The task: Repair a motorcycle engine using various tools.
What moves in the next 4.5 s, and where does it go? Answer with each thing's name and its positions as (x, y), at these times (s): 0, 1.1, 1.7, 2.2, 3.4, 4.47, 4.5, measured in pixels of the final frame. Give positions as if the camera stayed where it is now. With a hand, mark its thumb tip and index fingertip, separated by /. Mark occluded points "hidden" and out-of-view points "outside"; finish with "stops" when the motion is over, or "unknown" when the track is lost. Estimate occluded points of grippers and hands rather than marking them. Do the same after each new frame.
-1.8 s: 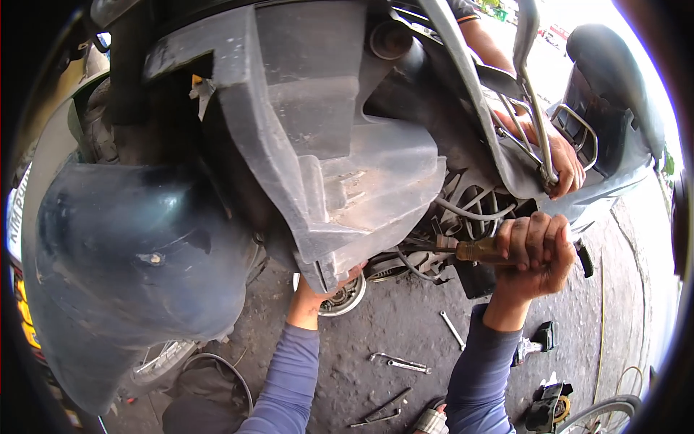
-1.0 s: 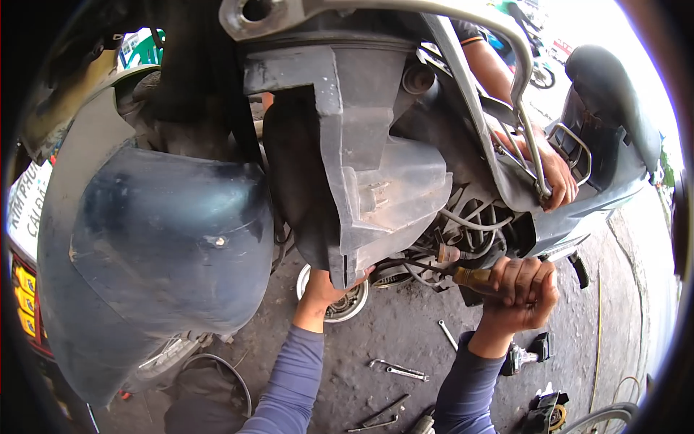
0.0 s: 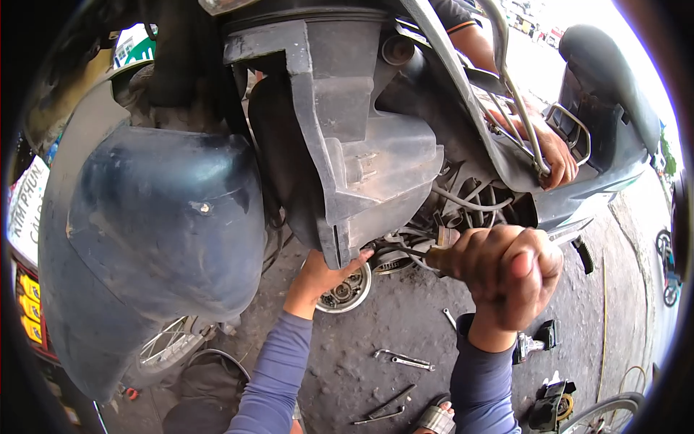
yellow-handled screwdriver: (436, 258) (494, 239) (403, 322) (410, 381) (474, 367) (483, 365) (485, 365)
left hand: (367, 256)/(357, 233) (356, 228)/(357, 228) (348, 225)/(358, 227) (379, 216)/(384, 218) (360, 220)/(362, 221) (350, 225)/(353, 230) (349, 226)/(352, 231)
right hand: (551, 207)/(529, 248) (543, 190)/(524, 231) (458, 311)/(469, 318) (409, 384)/(421, 382) (481, 379)/(474, 372) (492, 376)/(485, 369) (492, 375)/(486, 368)

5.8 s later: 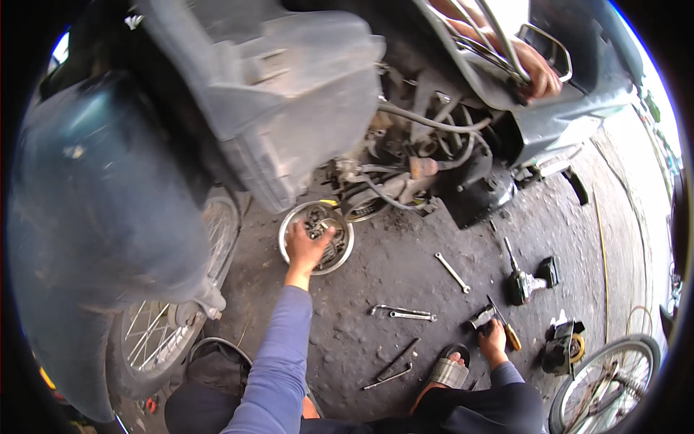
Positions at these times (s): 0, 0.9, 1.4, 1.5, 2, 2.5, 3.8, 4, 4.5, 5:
metal-handled hammer: (486, 329) (417, 268) (384, 265) (381, 264) stops
left hand: (330, 229)/(308, 218) (348, 210)/(336, 165) (336, 209)/(337, 167) (335, 208)/(337, 167) (336, 206)/(341, 168) (325, 208)/(329, 157) (333, 206)/(339, 163) (332, 205)/(340, 165) (332, 204)/(336, 163) (329, 206)/(331, 160)
right hand: (481, 333)/(489, 326) (399, 236)/(399, 243) (373, 234)/(367, 246) (369, 233)/(363, 246) (366, 235)/(364, 243) (366, 232)/(360, 245) (368, 231)/(363, 236) (370, 233)/(365, 236) (363, 235)/(360, 238) (371, 234)/(365, 236)

